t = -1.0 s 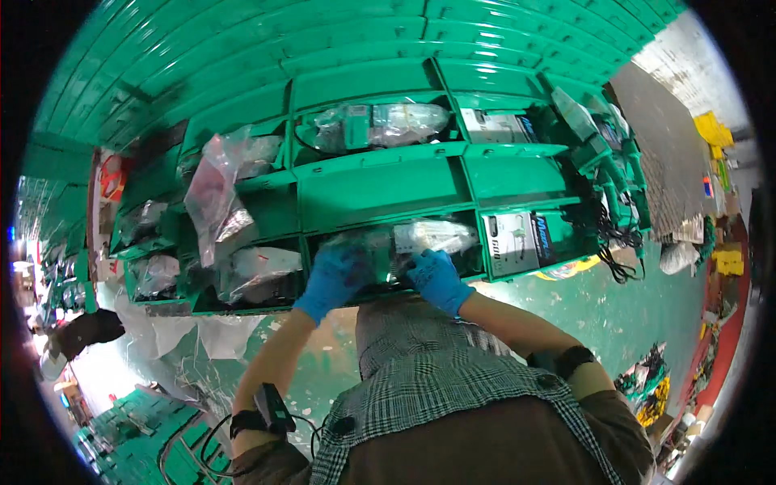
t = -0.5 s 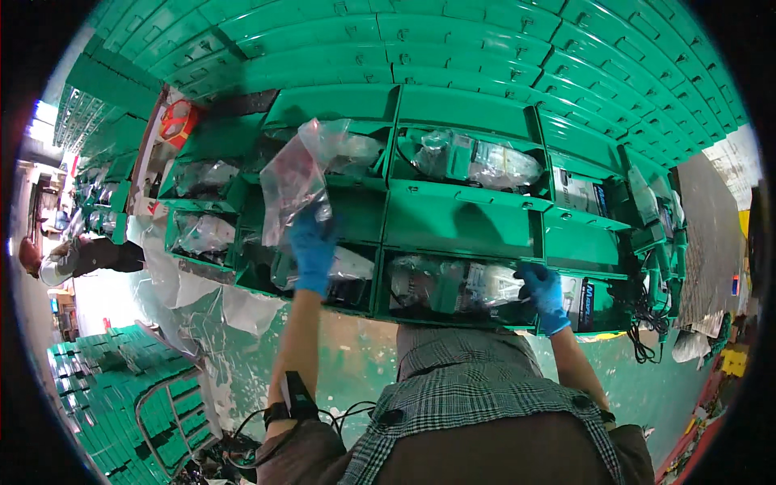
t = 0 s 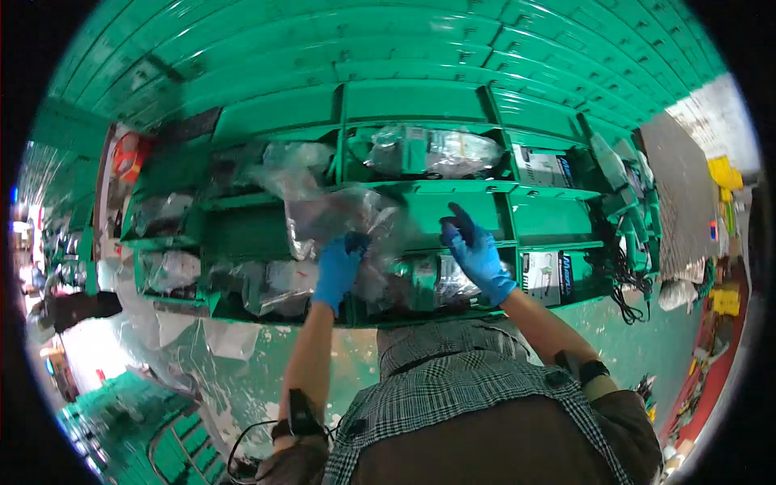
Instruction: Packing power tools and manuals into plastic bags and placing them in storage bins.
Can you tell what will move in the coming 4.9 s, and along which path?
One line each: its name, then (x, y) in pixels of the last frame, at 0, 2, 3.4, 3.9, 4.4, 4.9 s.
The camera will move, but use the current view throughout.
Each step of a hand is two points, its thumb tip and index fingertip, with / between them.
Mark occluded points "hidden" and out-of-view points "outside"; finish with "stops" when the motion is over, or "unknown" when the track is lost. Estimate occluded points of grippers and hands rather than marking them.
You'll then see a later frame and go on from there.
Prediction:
bundle of clear plastic bags: (339, 222) (423, 219) stops
green corded mini chainsaw: (618, 184) (650, 198) (666, 191) (637, 197) (615, 204) (623, 190)
single clear plastic bag: hidden hidden (557, 188) (528, 102) (540, 121) (615, 135)
left hand: (361, 243)/(360, 236) (643, 148)/(631, 119) (574, 238)/(568, 213) (518, 116)/(503, 82) (519, 139)/(529, 80) (597, 205)/(628, 165)
right hand: (450, 229)/(456, 206) (671, 247)/(668, 266) (655, 206)/(649, 196) (657, 267)/(648, 237) (650, 269)/(631, 237) (652, 229)/(645, 229)

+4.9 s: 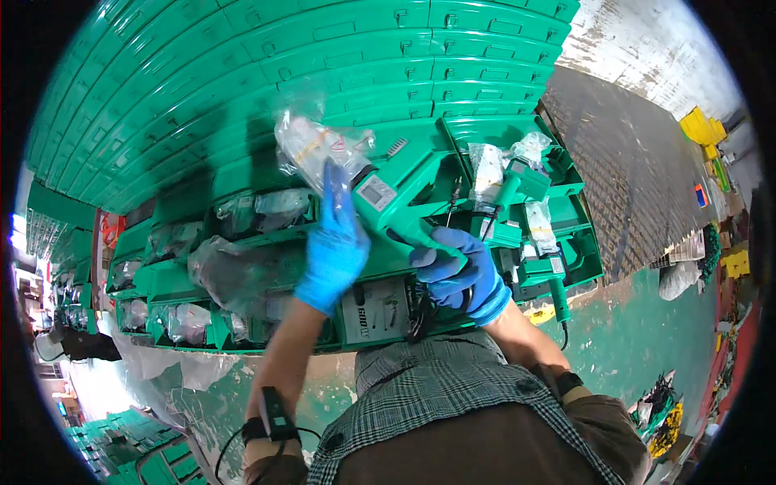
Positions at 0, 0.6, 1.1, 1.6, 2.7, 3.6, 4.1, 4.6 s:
green corded mini chainsaw: (386, 194) (368, 191) (404, 190) (351, 207) (394, 183) stops
single clear plastic bag: (318, 143) (316, 155) (411, 207) (351, 210) (394, 183) stops
left hand: (348, 225)/(338, 168) (365, 210)/(343, 137) (380, 239)/(373, 218) (327, 228)/(342, 221) (354, 191)/(371, 164) (348, 188)/(356, 165) (362, 219)/(354, 210) (304, 249)/(294, 238)
right hand: (441, 229)/(415, 234) (413, 262)/(409, 217) (435, 232)/(411, 223) (391, 348)/(364, 326) (407, 216)/(402, 204) (390, 218)/(386, 204) (394, 217)/(397, 210) (424, 222)/(423, 205)

